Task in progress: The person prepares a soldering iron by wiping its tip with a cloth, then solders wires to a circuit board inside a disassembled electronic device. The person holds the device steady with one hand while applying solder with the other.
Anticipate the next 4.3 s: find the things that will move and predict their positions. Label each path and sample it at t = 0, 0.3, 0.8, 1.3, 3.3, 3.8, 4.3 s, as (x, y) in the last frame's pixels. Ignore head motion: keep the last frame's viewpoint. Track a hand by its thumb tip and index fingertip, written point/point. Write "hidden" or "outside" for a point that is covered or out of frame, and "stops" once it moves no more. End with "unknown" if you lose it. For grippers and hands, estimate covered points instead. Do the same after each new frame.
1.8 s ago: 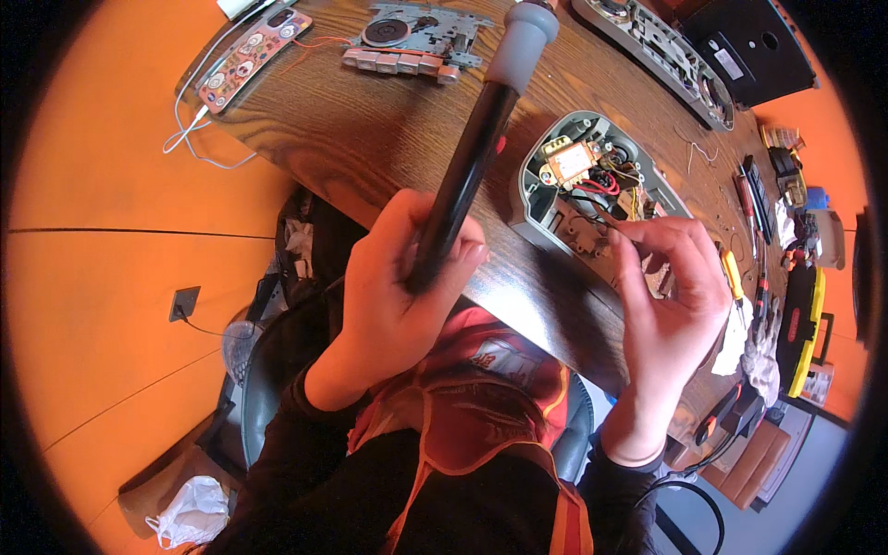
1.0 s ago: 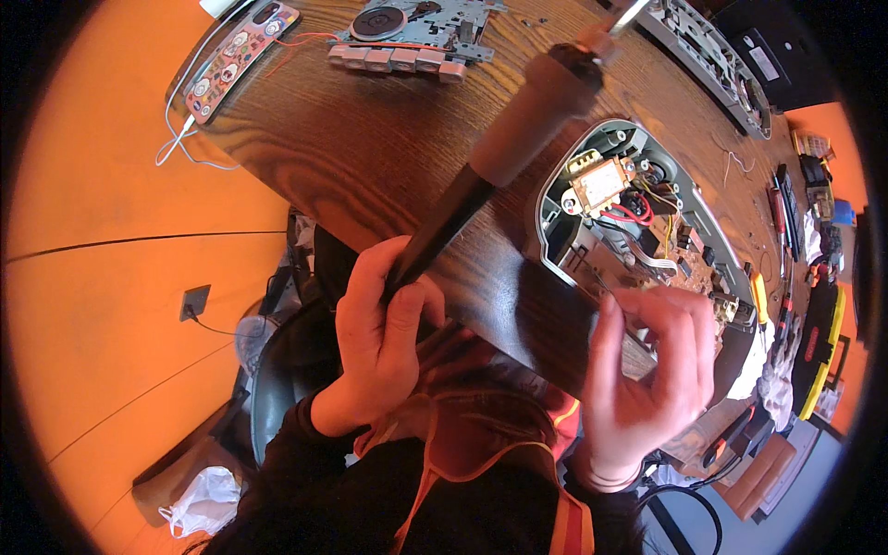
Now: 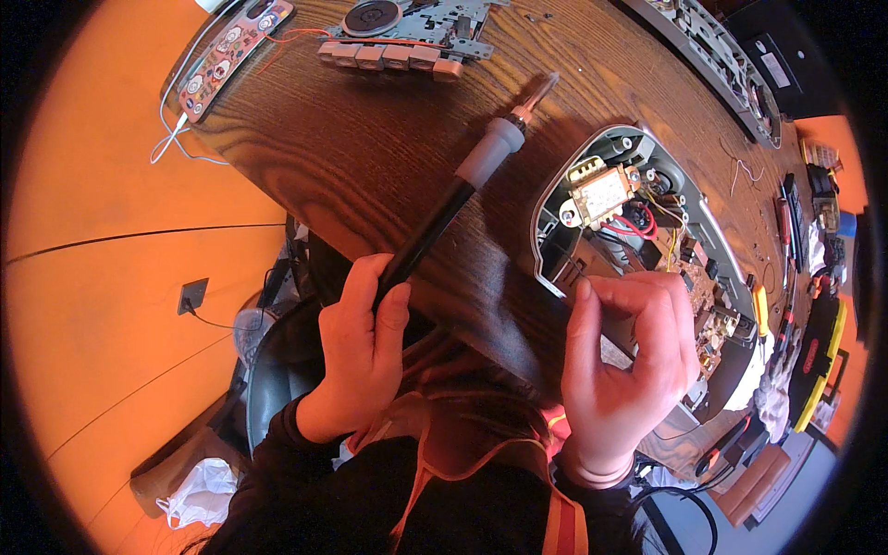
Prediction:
black and grey soldering iron: (465, 186) (466, 187) (472, 193) (460, 200) (559, 276) (635, 223) (622, 191)
thin black wire: (579, 273) (585, 271) (584, 266) (587, 266) hidden (557, 391) (540, 380)
left hand: (400, 285)/(397, 265) (406, 285)/(402, 263) (420, 292)/(403, 280) (385, 279)/(399, 344) (541, 324)/(546, 300) (512, 344)/(529, 344) (486, 362)/(505, 358)
right hand: (582, 294)/(600, 290) (588, 291)/(604, 289) (602, 280)/(608, 289) (596, 286)/(606, 287) (588, 335)/(540, 279) (663, 234)/(649, 176) (646, 206)/(622, 145)

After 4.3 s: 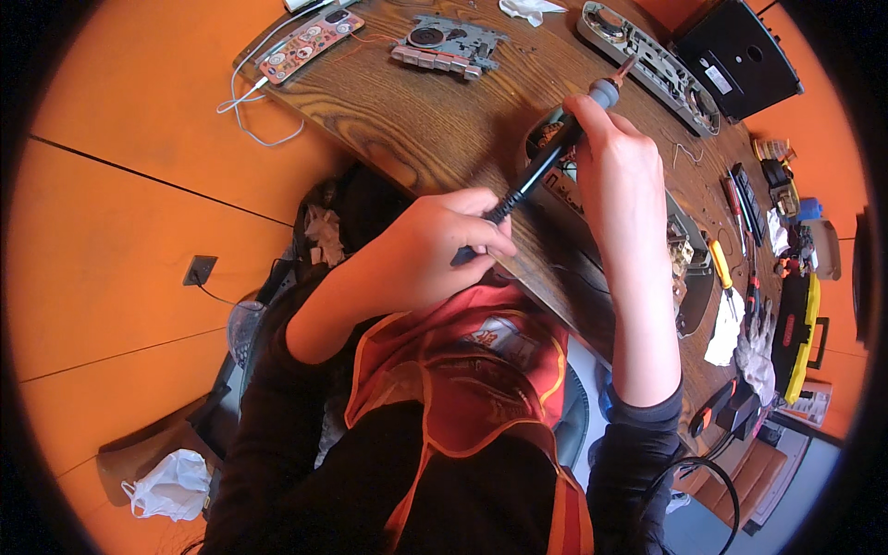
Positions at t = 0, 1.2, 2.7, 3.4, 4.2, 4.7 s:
black and grey soldering iron: (572, 129) (708, 173) (597, 267) (572, 251) (577, 270) (582, 302)
thin black wire: (534, 271) (513, 308) (575, 276) (570, 260) (565, 267) (538, 331)
left hand: (492, 259)/(507, 249) (501, 332)/(504, 314) (588, 257)/(586, 240) (571, 221)/(587, 232) (577, 253)/(587, 264) (574, 322)/(569, 315)
right hand: (592, 146)/(571, 110) (738, 192)/(752, 150) (584, 303)/(595, 268) (576, 330)/(570, 240) (626, 272)/(617, 235) (591, 297)/(582, 283)

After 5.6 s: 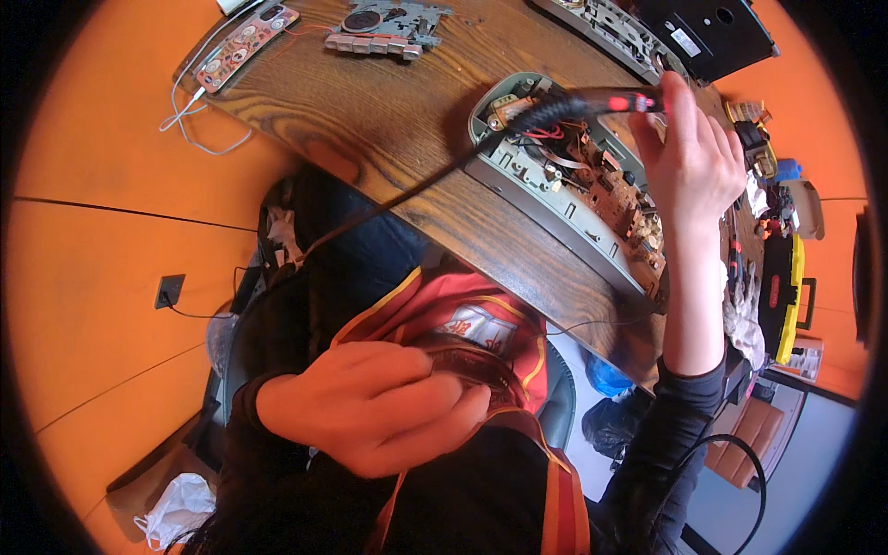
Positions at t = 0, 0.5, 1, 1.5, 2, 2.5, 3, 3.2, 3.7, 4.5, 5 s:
black and grey soldering iron: (652, 101) (637, 125) (660, 116) (729, 128) (694, 120) (659, 141) (641, 162) (633, 171) (605, 198) (599, 202) (628, 180)
thin black wire: (569, 329) hidden hidden hidden hidden (573, 208) (579, 241) (569, 243) (536, 228) (512, 223) (543, 146)
left hand: (454, 408)/(483, 388) (551, 226)/(548, 233) (608, 252)/(591, 273) (517, 434)/(552, 396) (467, 361)/(493, 331) (548, 150)/(565, 127) (526, 160)/(558, 117) (522, 229)/(553, 184) (504, 225)/(508, 186) (482, 211)/(488, 173) (478, 81)/(454, 49)
right hand: (643, 97)/(661, 73) (644, 95)/(657, 74) (623, 101)/(666, 87) (717, 105)/(724, 113) (704, 112)/(690, 106) (672, 150)/(651, 136) (580, 204)/(631, 174) (570, 220)/(624, 180) (543, 250)/(587, 219) (536, 250)/(582, 226) (562, 228)/(612, 189)

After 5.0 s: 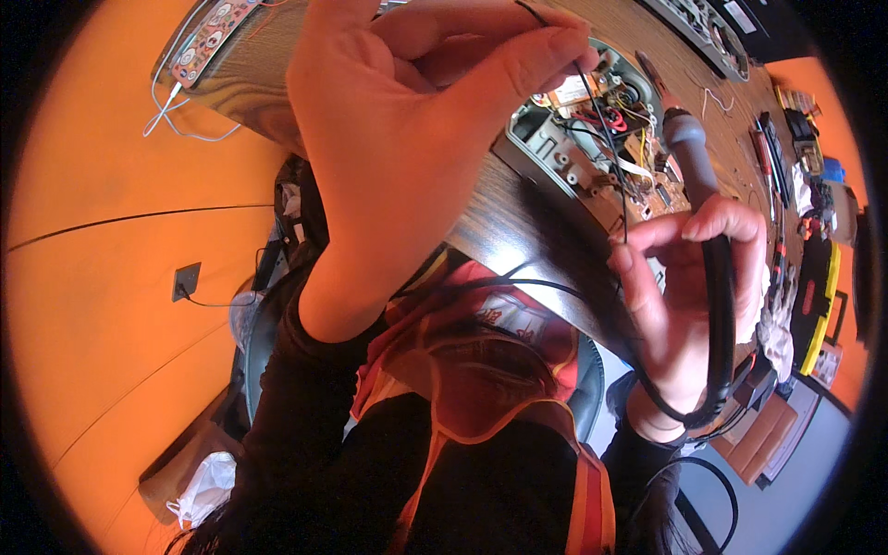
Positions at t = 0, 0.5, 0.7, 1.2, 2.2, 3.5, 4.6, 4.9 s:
black and grey soldering iron: (708, 208) (714, 209) (705, 199) (721, 155) (772, 204) (638, 280) (631, 316) (743, 236)
thin black wire: (615, 160) (612, 209) (604, 220) (619, 175) (642, 170) (574, 191) (536, 239) (613, 197)
left hand: (525, 58)/(485, 9) (602, 307)/(597, 283) (597, 304)/(597, 276) (550, 371)/(569, 350) (532, 294)/(534, 250) (551, 132)/(565, 138) (564, 137)/(566, 132) (587, 205)/(588, 192)
right hand: (620, 254)/(688, 215) (624, 261)/(698, 218) (618, 251)/(685, 212) (647, 176)/(690, 145) (686, 213)/(733, 195) (566, 266)/(607, 298) (537, 333)/(591, 341) (619, 233)/(719, 241)

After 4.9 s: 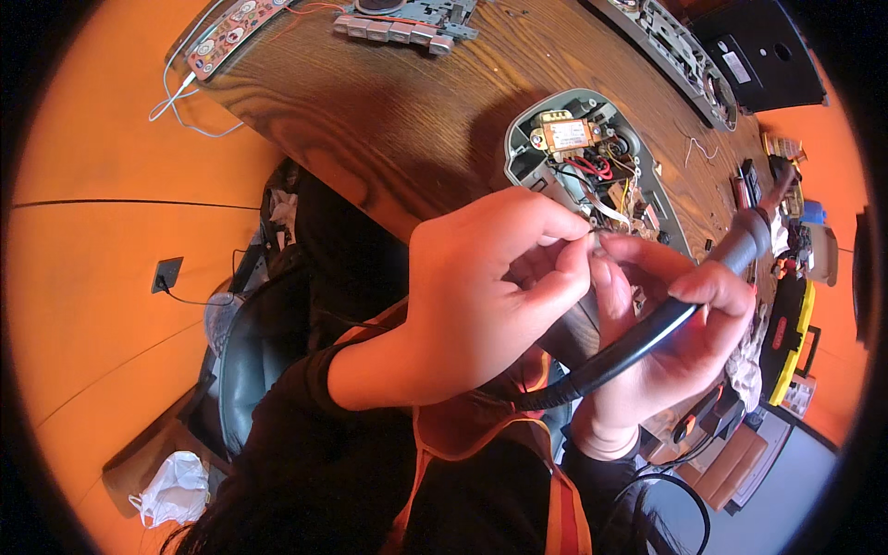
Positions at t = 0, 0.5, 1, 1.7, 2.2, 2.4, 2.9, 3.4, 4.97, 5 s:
black and grey soldering iron: (708, 277) (698, 267) (676, 263) (696, 283) (647, 293) (678, 292) (667, 284) (668, 278) (690, 278) (687, 284)
thin black wire: (595, 239) (597, 242) (569, 293) (577, 326) (533, 336) (546, 344) (541, 340) (535, 337) (592, 273) (591, 272)
left hand: (571, 244)/(573, 233) (568, 244)/(579, 223) (531, 289)/(552, 273) (518, 365)/(543, 348) (508, 328)/(518, 315) (515, 339)/(523, 324) (511, 336)/(530, 315) (524, 314)/(536, 294) (530, 220)/(546, 250) (530, 222)/(546, 251)
right hand: (597, 271)/(686, 282) (604, 252)/(691, 261) (584, 288)/(682, 270) (593, 319)/(687, 303) (527, 367)/(631, 332) (549, 352)/(656, 326) (551, 351)/(656, 318) (549, 372)/(650, 315) (693, 347)/(710, 266) (711, 362)/(716, 274)

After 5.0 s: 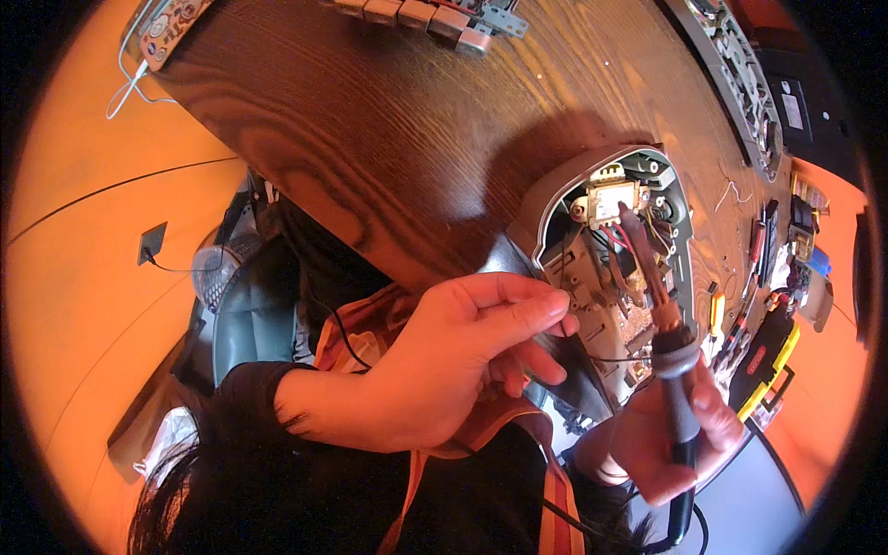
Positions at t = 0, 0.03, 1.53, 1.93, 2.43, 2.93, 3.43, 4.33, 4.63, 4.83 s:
black and grey soldering iron: (680, 409) (676, 405) (663, 386) (661, 384) (659, 388) (665, 381) (655, 382) (645, 389) stops
thin black wire: (597, 358) (595, 357) (578, 335) (579, 331) (582, 327) stops
left hand: (549, 289)/(557, 311) (548, 291)/(556, 313) (540, 272)/(549, 303) (545, 272)/(554, 313) (542, 263)/(555, 304) unknown
right hand: (654, 472)/(701, 405) (663, 483)/(704, 408) (702, 472)/(702, 364) (696, 482)/(682, 383) (680, 471)/(681, 363) (690, 457)/(689, 351) (660, 433)/(665, 367) (650, 489)/(662, 365) (641, 471)/(642, 370) (641, 458)/(652, 376)

